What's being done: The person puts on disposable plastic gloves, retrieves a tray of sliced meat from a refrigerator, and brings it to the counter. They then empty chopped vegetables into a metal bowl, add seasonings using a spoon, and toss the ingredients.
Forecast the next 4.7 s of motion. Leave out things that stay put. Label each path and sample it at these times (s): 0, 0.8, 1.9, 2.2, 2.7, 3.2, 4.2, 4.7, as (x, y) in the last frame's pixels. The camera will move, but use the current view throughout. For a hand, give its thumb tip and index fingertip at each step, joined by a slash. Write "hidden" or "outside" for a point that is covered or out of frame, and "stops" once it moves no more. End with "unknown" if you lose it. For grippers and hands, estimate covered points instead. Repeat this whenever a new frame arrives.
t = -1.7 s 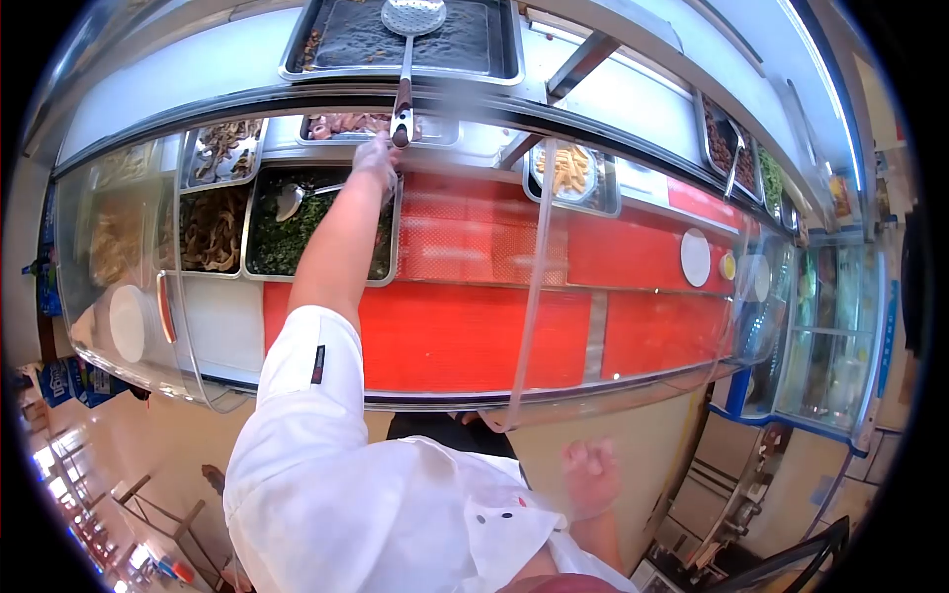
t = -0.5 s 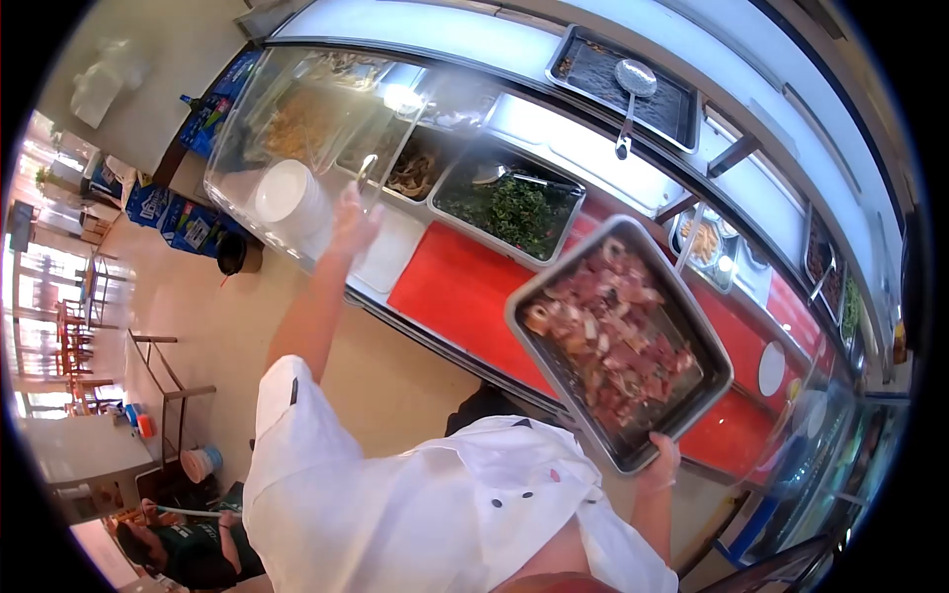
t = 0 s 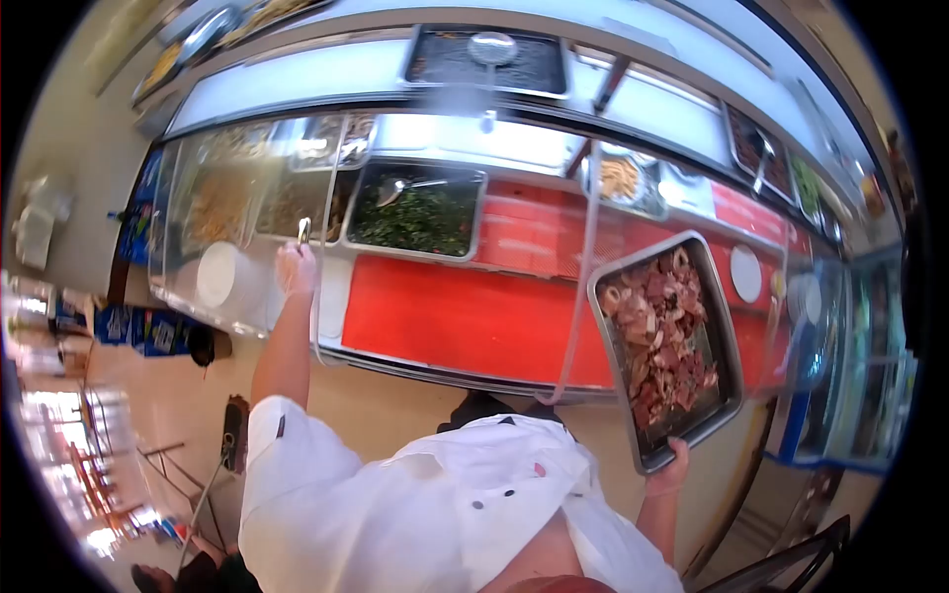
metal tray of sliced meat: (666, 350) (779, 433) (822, 488) (818, 501) (822, 493) (821, 475) (790, 520) (772, 510)
sliding glass door with handle: (249, 230) (663, 333) hidden hidden hidden hidden hidden hidden
stainless steel refrigerator door: hidden hidden (755, 508) (755, 508) (755, 508) (801, 492) (766, 538) (755, 555)
left hand: (303, 244)/(298, 248) (735, 353)/(725, 352) (823, 482)/(821, 484) (819, 498)/(818, 498) (823, 492)/(822, 491) (825, 474)/(824, 473) (795, 515)/(793, 515) (781, 506)/(779, 505)
right hand: (673, 439)/(670, 425) (770, 483)/(767, 474) (798, 521)/(796, 518) (758, 547)/(756, 547) (804, 519)/(803, 519) (817, 486)/(814, 487) (779, 548)/(774, 551) (771, 516)/(769, 516)

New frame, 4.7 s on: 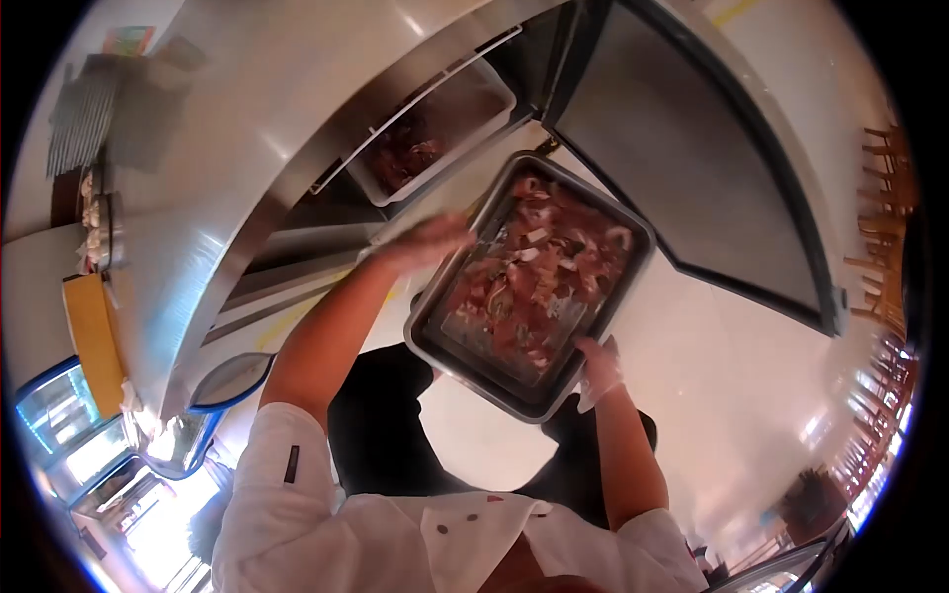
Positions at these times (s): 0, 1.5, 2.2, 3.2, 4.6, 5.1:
metal tray of sliced meat: (531, 285) outside outside (576, 541) outside outside
left hand: (467, 229)/(466, 226) outside outside/(399, 565) (562, 496)/(530, 471) (457, 587)/(453, 576) outside
right hand: (579, 338)/(580, 327) outside outside (582, 567)/(587, 553) outside outside

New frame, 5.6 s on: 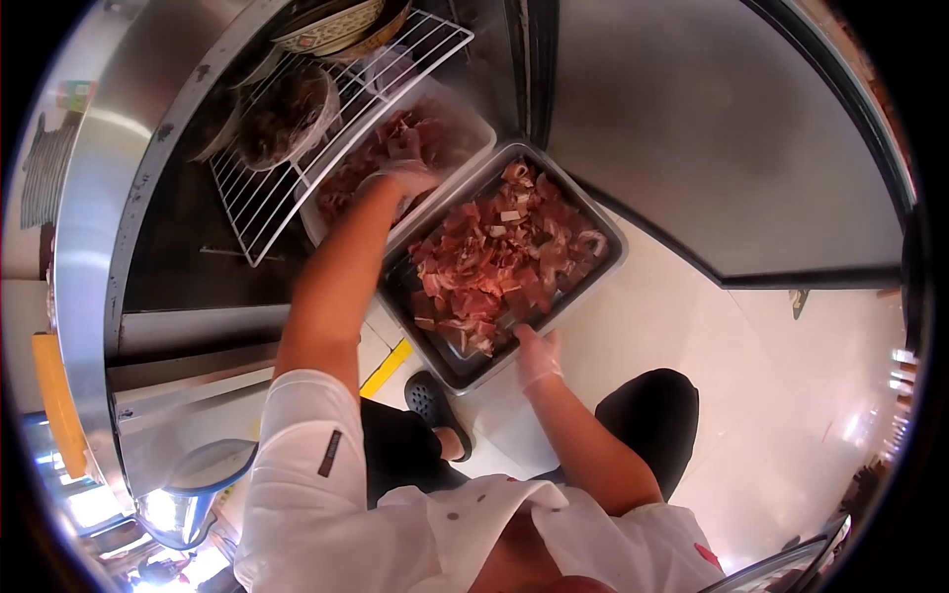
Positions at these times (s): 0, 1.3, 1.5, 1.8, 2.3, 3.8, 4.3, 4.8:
metal tray of sliced meat: (501, 264) (542, 304) (556, 368) (578, 425) (619, 366) (497, 221) (439, 347) (458, 319)
left hand: (457, 167)/(408, 129) (453, 190)/(439, 174) (488, 315)/(480, 290) (588, 460)/(599, 436) (630, 417)/(642, 378) (409, 113)/(419, 100) (380, 381)/(364, 343) (387, 253)/(373, 216)
right hand: (519, 326)/(530, 320) (560, 352)/(563, 346) (571, 415)/(574, 408) (589, 467)/(590, 457) (630, 411)/(624, 403) (516, 266)/(523, 268) (453, 410)/(464, 398) (476, 374)/(487, 364)

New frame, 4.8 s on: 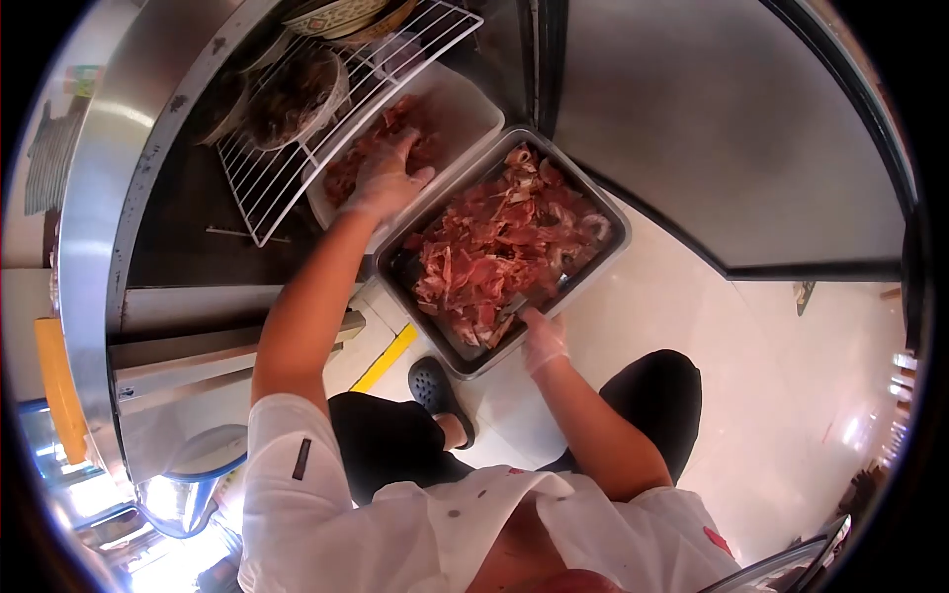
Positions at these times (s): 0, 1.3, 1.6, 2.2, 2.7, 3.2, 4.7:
metal tray of sliced meat: (501, 251) (542, 279) (634, 296) (680, 316) (585, 303) (550, 278) hidden
left hand: (429, 172)/(413, 135) (438, 161)/(428, 136) (657, 295)/(680, 272) (693, 378)/(721, 346) (610, 330)/(625, 287) (514, 297)/(516, 269) unknown
right hand: (524, 309)/(531, 304) (564, 336)/(566, 328) (649, 341)/(646, 334) (691, 362)/(687, 352) (608, 342)/(608, 326) (578, 322)/(581, 312) unknown

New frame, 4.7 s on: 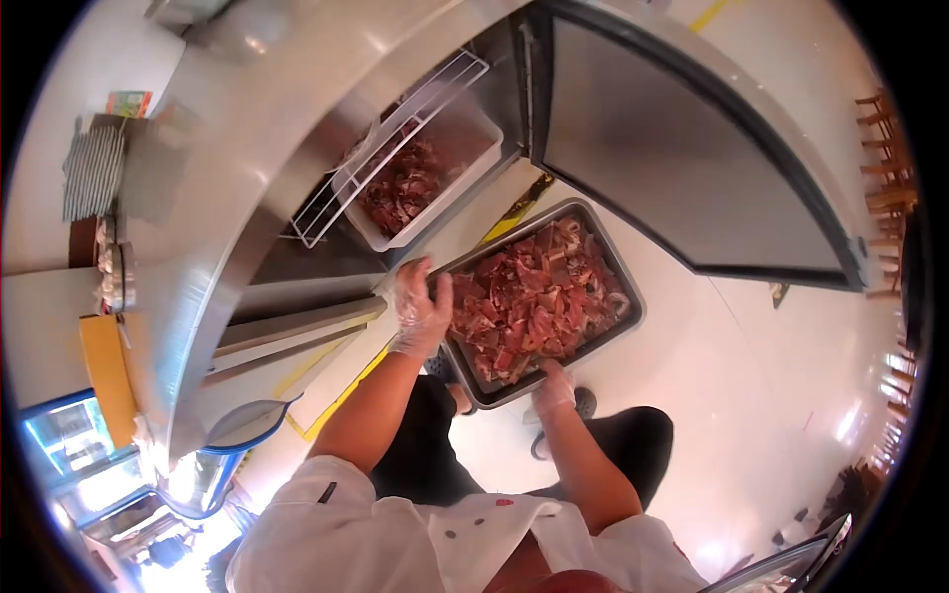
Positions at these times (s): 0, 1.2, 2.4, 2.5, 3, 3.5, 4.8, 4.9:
metal tray of sliced meat: (534, 304) (620, 534) outside outside outside outside (218, 576) (220, 580)
stainless steel refrigerator door: (690, 151) (677, 380) hidden hidden hidden hidden hidden hidden
left hand: (457, 291)/(439, 273) (594, 571)/(594, 560) outside outside outside outside (224, 582)/(225, 580) (224, 585)/(225, 584)
right hand: (541, 384)/(542, 368) (717, 433)/(734, 411) (424, 551)/(431, 547) (394, 550)/(398, 545) (307, 574)/(307, 570) (275, 584)/(276, 583) (197, 539)/(196, 536) (198, 544)/(198, 542)

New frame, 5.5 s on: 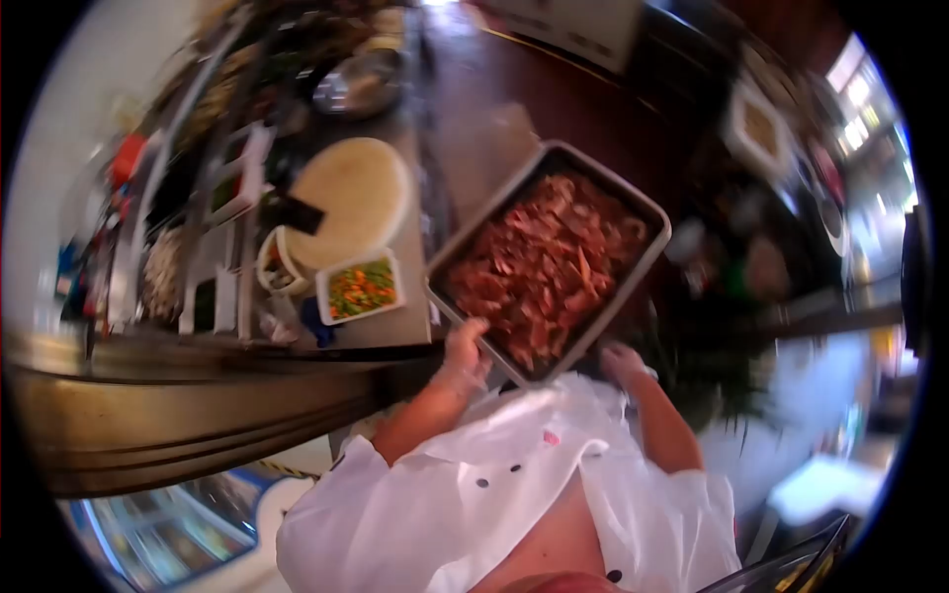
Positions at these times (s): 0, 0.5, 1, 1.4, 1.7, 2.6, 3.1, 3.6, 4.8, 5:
metal tray of sliced meat: (546, 262) (362, 167) (353, 68) (355, 48) (354, 61) (330, 59) (332, 32) (314, 17) (299, 30) (299, 30)
metal tray of chopped green vegetables: hidden (297, 52) (297, 52) (297, 52) (297, 52) (297, 52) (300, 45) (308, 28) outside outside
left hand: (489, 323)/(497, 307) (356, 222)/(359, 220) (351, 100)/(352, 105) (352, 69)/(351, 73) (376, 70)/(373, 77) (361, 54)/(351, 70) (367, 18)/(355, 36) (337, 10)/(329, 23) (301, 68)/(306, 69) (279, 108)/(283, 109)
right hand: (610, 354)/(608, 355) (620, 236)/(619, 234) (581, 141)/(580, 142) (505, 59)/(507, 61) (405, 13)/(405, 18) (330, 19)/(334, 28) (313, 18)/(314, 25) (321, 10)/(321, 17) (391, 2)/(393, 9) (378, 6)/(380, 13)

